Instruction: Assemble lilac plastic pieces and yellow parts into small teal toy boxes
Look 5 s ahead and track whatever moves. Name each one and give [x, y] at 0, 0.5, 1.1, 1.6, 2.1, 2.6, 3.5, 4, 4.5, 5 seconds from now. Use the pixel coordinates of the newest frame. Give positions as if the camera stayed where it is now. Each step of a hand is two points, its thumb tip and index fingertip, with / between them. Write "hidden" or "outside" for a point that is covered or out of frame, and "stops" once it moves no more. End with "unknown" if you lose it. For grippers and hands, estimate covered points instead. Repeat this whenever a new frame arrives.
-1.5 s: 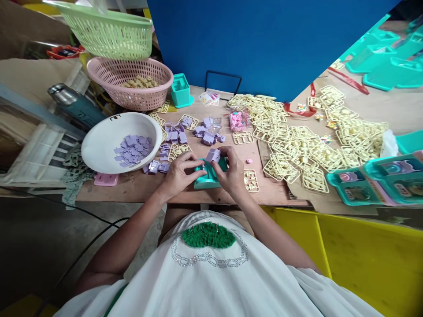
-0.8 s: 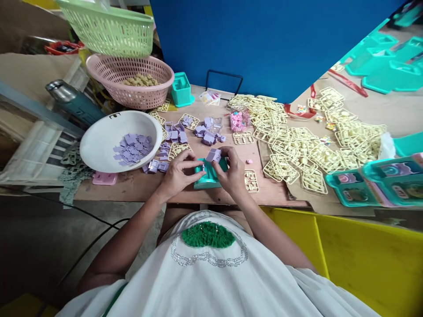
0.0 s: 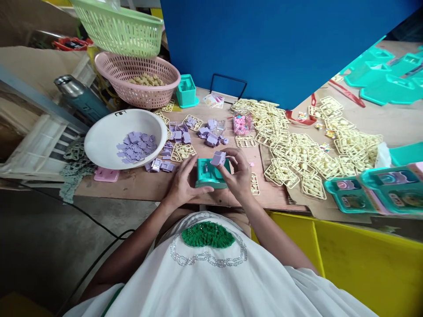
small teal toy box: [211, 174] [213, 177] [217, 177] [215, 176] [216, 177] [218, 181] [217, 183] [217, 182] [218, 177] [217, 176]
lilac plastic piece: [218, 158] [213, 168] [210, 165] [208, 169] [211, 167] [214, 172] hidden hidden [212, 168] [212, 169]
left hand: [212, 187]/[200, 155] [214, 187]/[206, 159] [214, 188]/[206, 159] [214, 188]/[205, 159] [213, 188]/[206, 158] [211, 188]/[205, 161] [209, 193]/[206, 165] [211, 193]/[206, 167] [210, 192]/[206, 160] [212, 191]/[206, 159]
right hand: [218, 162]/[222, 155] [214, 172]/[210, 167] [208, 171]/[206, 156] [211, 175]/[203, 167] [212, 176]/[203, 171] [215, 171]/[208, 177] [211, 177]/[212, 181] [210, 179]/[208, 184] [216, 177]/[204, 160] [215, 177]/[205, 161]

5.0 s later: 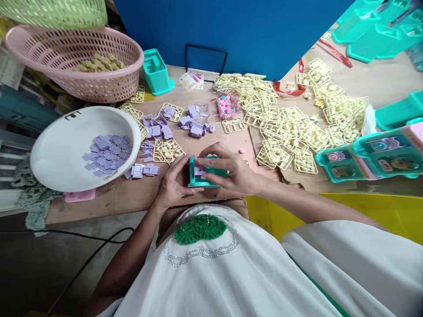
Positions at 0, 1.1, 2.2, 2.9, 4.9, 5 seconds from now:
small teal toy box: [207, 173] [216, 190] [214, 168] [208, 165] [198, 177] [199, 174]
lilac plastic piece: [199, 170] [200, 165] [201, 173] [202, 175] [200, 158] [212, 149]
left hand: [204, 190]/[192, 155] [204, 182]/[191, 154] [203, 182]/[194, 167] [202, 183]/[198, 175] [201, 192]/[185, 161] [197, 188]/[178, 158]
right hand: [203, 178]/[190, 162] [202, 167]/[195, 158] [208, 178]/[206, 175] [209, 174]/[202, 172] [200, 161]/[198, 149] [209, 152]/[204, 144]

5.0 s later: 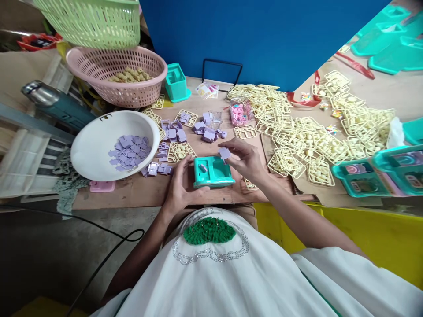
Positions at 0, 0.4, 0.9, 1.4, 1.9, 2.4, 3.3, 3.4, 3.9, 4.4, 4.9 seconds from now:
small teal toy box: [213, 172] [219, 171] [221, 172] [220, 183] [220, 183] [220, 183] [214, 175] [215, 174] [215, 174] [214, 175] [214, 179]
lilac plastic piece: [224, 153] [232, 150] [226, 165] [226, 163] [207, 151] [221, 149] [214, 149] [216, 147] [217, 149] [214, 151] [213, 157]
left hand: [207, 188]/[192, 159] [206, 169]/[203, 164] [204, 168]/[210, 164] [207, 170]/[205, 161] [219, 164]/[210, 146] [210, 177]/[199, 145] [208, 167]/[208, 161] [208, 169]/[207, 161] [205, 173]/[204, 155] [207, 169]/[207, 162] [209, 187]/[197, 153]
right hand: [221, 156]/[216, 148] [228, 148]/[223, 140] [224, 159]/[213, 149] [224, 157]/[214, 149] [211, 160]/[198, 142] [221, 158]/[216, 136] [213, 154]/[213, 139] [216, 153]/[215, 138] [219, 156]/[218, 141] [214, 157]/[215, 143] [214, 163]/[212, 149]

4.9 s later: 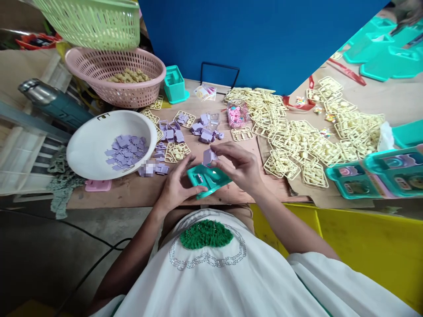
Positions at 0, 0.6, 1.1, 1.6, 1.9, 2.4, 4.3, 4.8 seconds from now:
lilac plastic piece: [209, 158] [205, 168] [201, 172] [201, 172] [200, 173] hidden [206, 172] [205, 170]
left hand: [205, 187]/[193, 154] [208, 193]/[194, 158] [203, 192]/[200, 159] [202, 193]/[201, 159] [201, 193]/[200, 159] [199, 194]/[200, 164] [203, 190]/[198, 159] unknown
right hand: [209, 163]/[207, 150] [208, 174]/[203, 160] [202, 176]/[196, 173] [202, 174]/[199, 175] [203, 177]/[194, 173] [207, 176]/[200, 184] [214, 183]/[202, 181] [215, 183]/[200, 176]

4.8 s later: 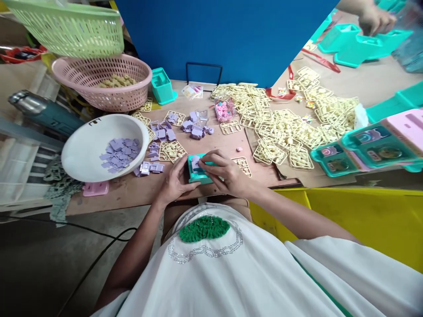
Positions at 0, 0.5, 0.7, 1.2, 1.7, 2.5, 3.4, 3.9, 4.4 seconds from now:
small teal toy box: [203, 169] [205, 165] [205, 163] [201, 163] [203, 164] [204, 160] [204, 165] [201, 172] [202, 167]
lilac plastic piece: [196, 163] [201, 170] [204, 172] [199, 173] [203, 175] [202, 170] [199, 166] [197, 169] [203, 147]
right hand: [207, 174]/[192, 169] [205, 182]/[205, 174] [211, 177]/[206, 173] [205, 176]/[201, 177] [214, 172]/[207, 170] [209, 166]/[204, 167] [205, 165]/[193, 158] [198, 170]/[189, 165] [202, 151]/[204, 143]

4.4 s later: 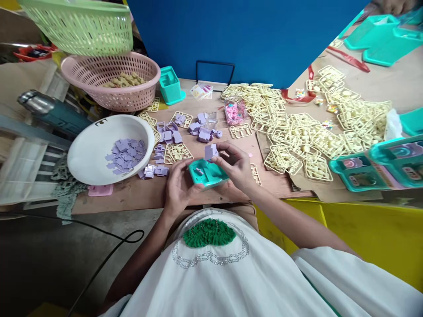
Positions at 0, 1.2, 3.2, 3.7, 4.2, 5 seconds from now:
lilac plastic piece: [211, 152] [209, 157] [196, 167] [194, 168] hidden hidden
left hand: [204, 182]/[193, 163] [200, 173]/[202, 165] unknown
right hand: [210, 157]/[212, 147] [208, 161]/[209, 153] [193, 169]/[186, 161] [201, 172]/[190, 172] [195, 167]/[197, 173] [185, 175]/[202, 178]

